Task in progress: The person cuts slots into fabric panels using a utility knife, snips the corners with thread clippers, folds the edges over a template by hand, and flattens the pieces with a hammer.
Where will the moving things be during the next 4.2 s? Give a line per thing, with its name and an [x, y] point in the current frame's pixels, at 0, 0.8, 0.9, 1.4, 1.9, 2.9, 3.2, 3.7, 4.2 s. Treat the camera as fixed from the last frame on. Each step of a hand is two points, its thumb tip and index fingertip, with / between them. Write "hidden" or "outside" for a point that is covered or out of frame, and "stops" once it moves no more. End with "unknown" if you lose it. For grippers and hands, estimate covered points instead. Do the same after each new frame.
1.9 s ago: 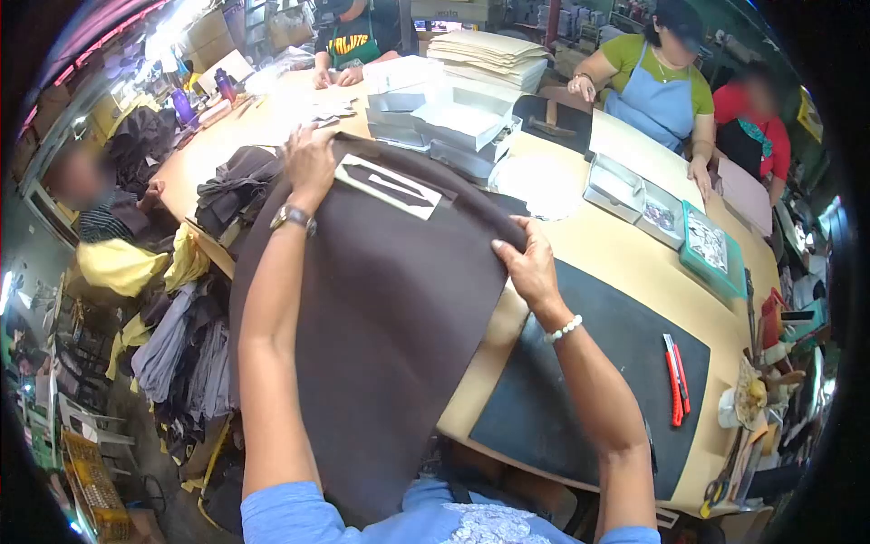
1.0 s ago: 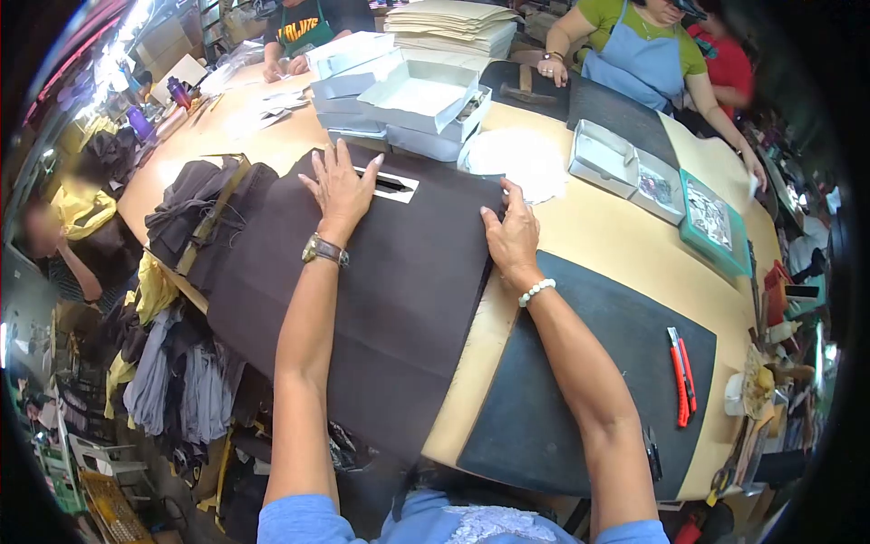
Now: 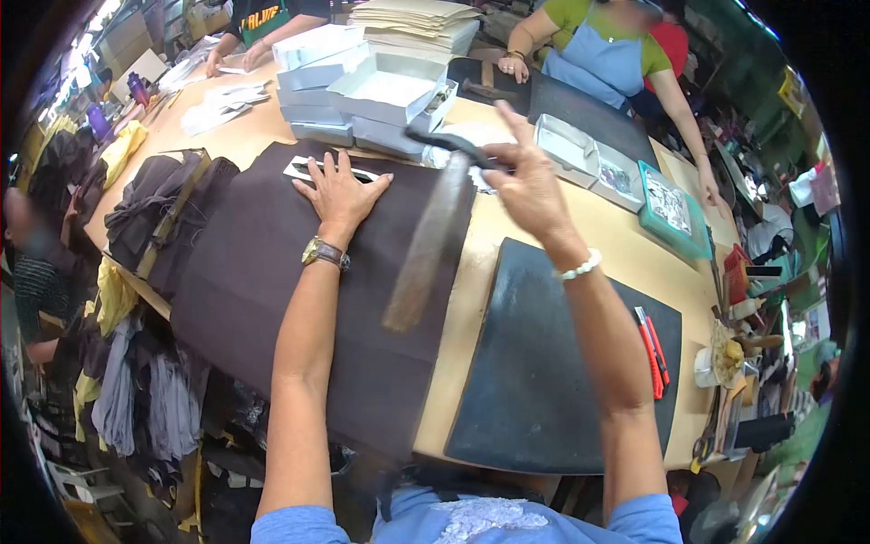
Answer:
hammer with wooden handle: [432, 224] [437, 242] stops
dark brown fabric panel with cream slot frame: hidden [664, 523] [664, 523] [610, 528] [670, 512] [575, 409] [567, 400] [571, 422] [550, 414]
left hand: [387, 180]/[340, 153] [372, 171]/[332, 144] [366, 169]/[332, 144] [347, 153]/[321, 125] [520, 344]/[520, 294] [579, 442]/[575, 406] [583, 414]/[582, 407] [588, 418]/[588, 392] [583, 415]/[555, 365]
right hand: [487, 175]/[496, 110] [690, 449]/[719, 442] [675, 476]/[692, 477] [635, 528]/[632, 543] [709, 527]/[710, 519] [607, 407]/[592, 373] [593, 430]/[600, 385] [640, 453]/[606, 387] [584, 440]/[568, 398]

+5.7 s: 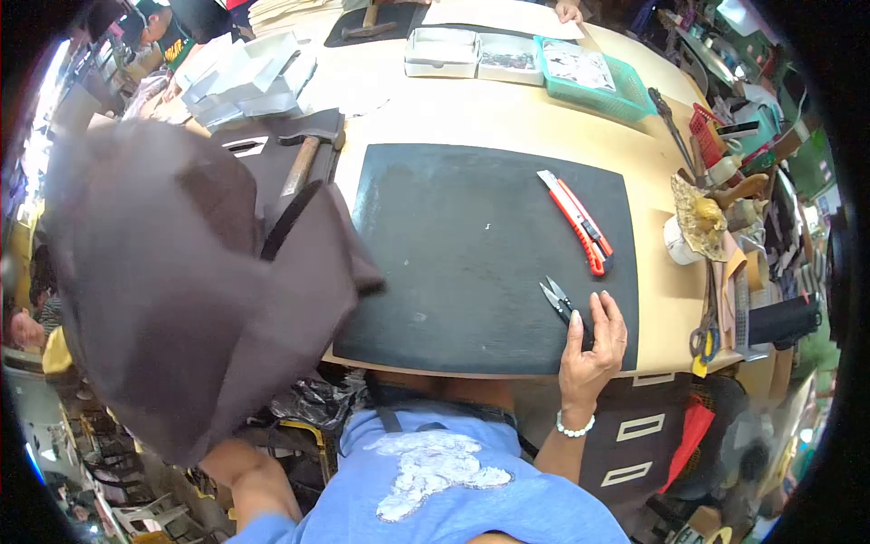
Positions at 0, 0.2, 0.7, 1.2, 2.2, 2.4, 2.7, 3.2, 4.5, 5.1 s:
dark brown fabric panel with cream slot frame: [197, 292] [176, 346] [136, 350] [370, 247] [373, 272] [380, 267] [362, 265] hidden [361, 271] [365, 262]
red utility knife: [578, 220] [578, 220] [578, 220] [578, 220] [575, 219] [580, 213] [531, 220] [471, 233] [469, 227] [506, 295]
black thread clippers: [560, 302] [560, 302] [560, 303] [569, 310] [548, 322] [548, 322] [548, 322] [548, 322] [548, 322] hidden
left hand: [139, 302]/[124, 296] [110, 370]/[98, 360] [216, 266]/[195, 223] [446, 175]/[418, 149] [458, 262]/[424, 194] [449, 239]/[407, 175] [450, 246]/[406, 175] unknown
right hand: [577, 318]/[595, 297] [575, 316]/[592, 297] [572, 318]/[591, 302] [575, 322]/[587, 314] [586, 264]/[604, 246] [582, 240]/[605, 210] [523, 249]/[531, 217] [473, 259]/[464, 211] [476, 244]/[458, 215] [534, 328]/[511, 285]

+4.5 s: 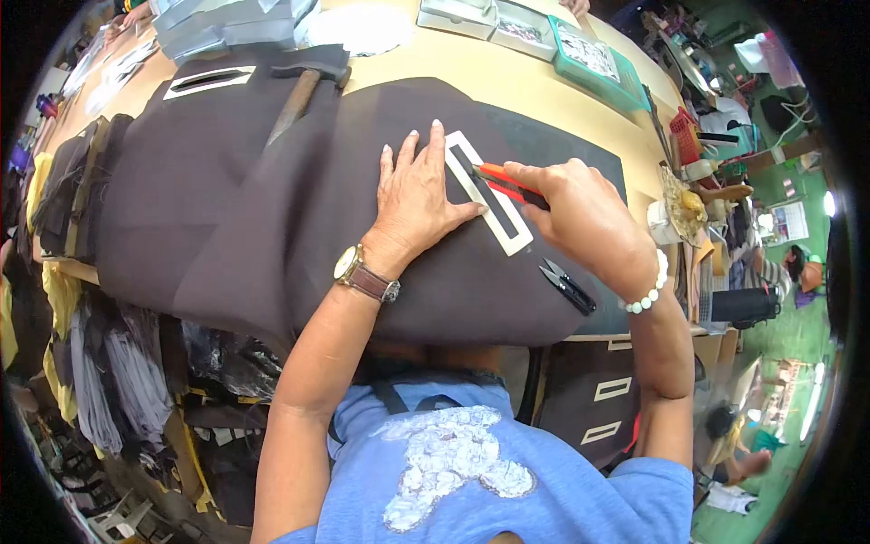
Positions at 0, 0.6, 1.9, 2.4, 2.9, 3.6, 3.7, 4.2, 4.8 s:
dark brown fabric panel with cream slot frame: [374, 224] [383, 214] [416, 253] [417, 276] [433, 264] [434, 264] [433, 265] [444, 253] [465, 210]
red utility knife: [514, 186] [549, 257] [602, 223] stops
black thread clippers: [567, 287] hidden [519, 241] [493, 252] [498, 267] [492, 259] [491, 259] [504, 277] [506, 254]
left hand: [482, 211]/[434, 127] [478, 209]/[435, 124] [369, 178]/[371, 181] [422, 189]/[417, 182] [450, 209]/[439, 196] [460, 221]/[456, 211] [462, 224]/[459, 215] [465, 217]/[461, 207] [486, 220]/[474, 201]
right hand: [534, 205]/[513, 172] [579, 291]/[561, 248] [544, 244]/[543, 237] [503, 243]/[483, 234] [515, 259]/[496, 253] [506, 246]/[505, 245] [505, 247]/[504, 246] [519, 268]/[511, 260] [526, 254]/[526, 244]

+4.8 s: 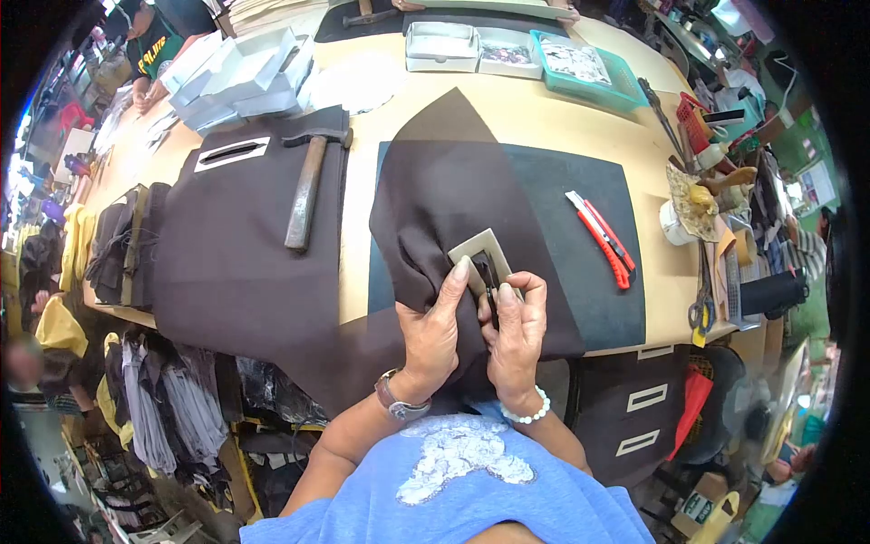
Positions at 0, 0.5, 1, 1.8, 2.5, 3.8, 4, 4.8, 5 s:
dark brown fabric panel with cream slot frame: [442, 258] [430, 258] [447, 277] [415, 265] [219, 279] [307, 227] [339, 254] [338, 286] [333, 291]
black thread clippers: [489, 288] [494, 304] [479, 322] [521, 326] [539, 301] [429, 397] [509, 319] [474, 301] [471, 303]
left hand: [459, 264]/[450, 248] [452, 262]/[449, 250] [465, 291]/[471, 279] [369, 258]/[329, 217] [97, 178]/[97, 182] [377, 194]/[372, 173] [456, 280]/[447, 255] [429, 270]/[432, 257] [432, 274]/[435, 264]
right hand: [504, 287]/[506, 277] [500, 293]/[507, 278] [494, 302]/[481, 279] [495, 333]/[499, 324] [526, 305]/[527, 274] [434, 400]/[416, 381] [511, 301]/[490, 274] [481, 288]/[479, 283] [478, 285]/[480, 280]

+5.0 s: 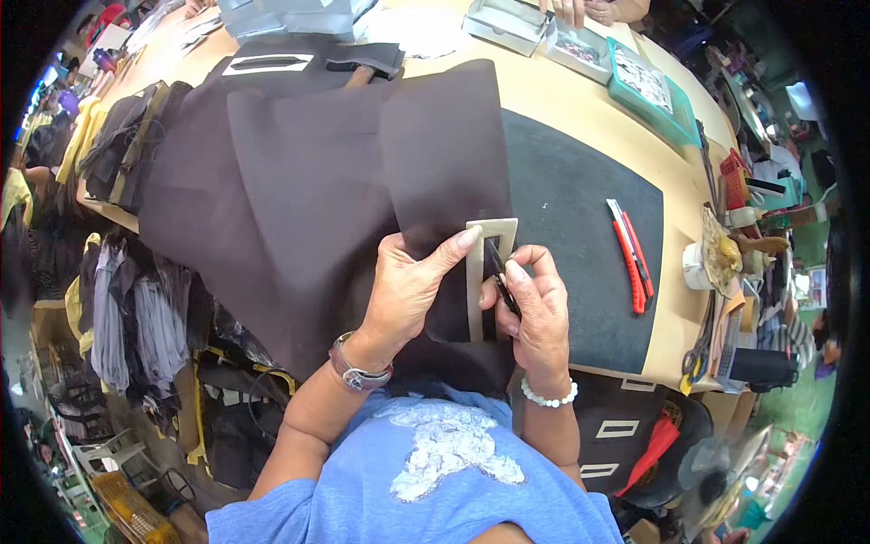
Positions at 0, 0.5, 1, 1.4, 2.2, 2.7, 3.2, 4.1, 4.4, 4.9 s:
black thread clippers: [502, 280] [497, 270] [496, 298] [493, 297] [552, 222] [560, 245] stops
left hand: [468, 234]/[473, 225] [470, 234]/[478, 225] [471, 242]/[480, 239] [463, 247]/[471, 249] [462, 236]/[467, 222] [466, 236]/[472, 223] [471, 239]/[479, 227] [461, 233]/[466, 219] [442, 240]/[414, 181] [477, 297]/[479, 290]
right hand: [513, 263]/[513, 258] [506, 266]/[513, 265] [514, 289]/[508, 291] [506, 285]/[508, 285] [558, 226]/[567, 212] [495, 253]/[494, 242] [511, 191]/[512, 187] [500, 331]/[522, 291] [500, 327]/[527, 301] [494, 326]/[511, 303]

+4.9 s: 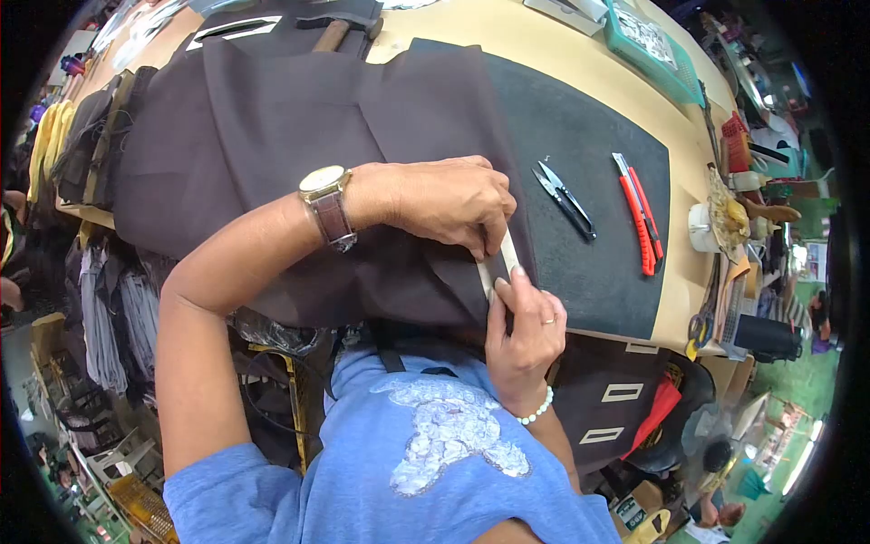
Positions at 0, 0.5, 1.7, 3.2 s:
dark brown fabric panel with cream slot frame: [333, 177] [332, 170] [322, 189] [391, 67]
left hand: [477, 261]/[479, 253] [474, 241]/[475, 235] [446, 236]/[491, 139] [209, 172]/[206, 174]
right hand: [497, 293]/[516, 267] [489, 312]/[503, 281] [422, 272]/[470, 174] [675, 93]/[681, 116]

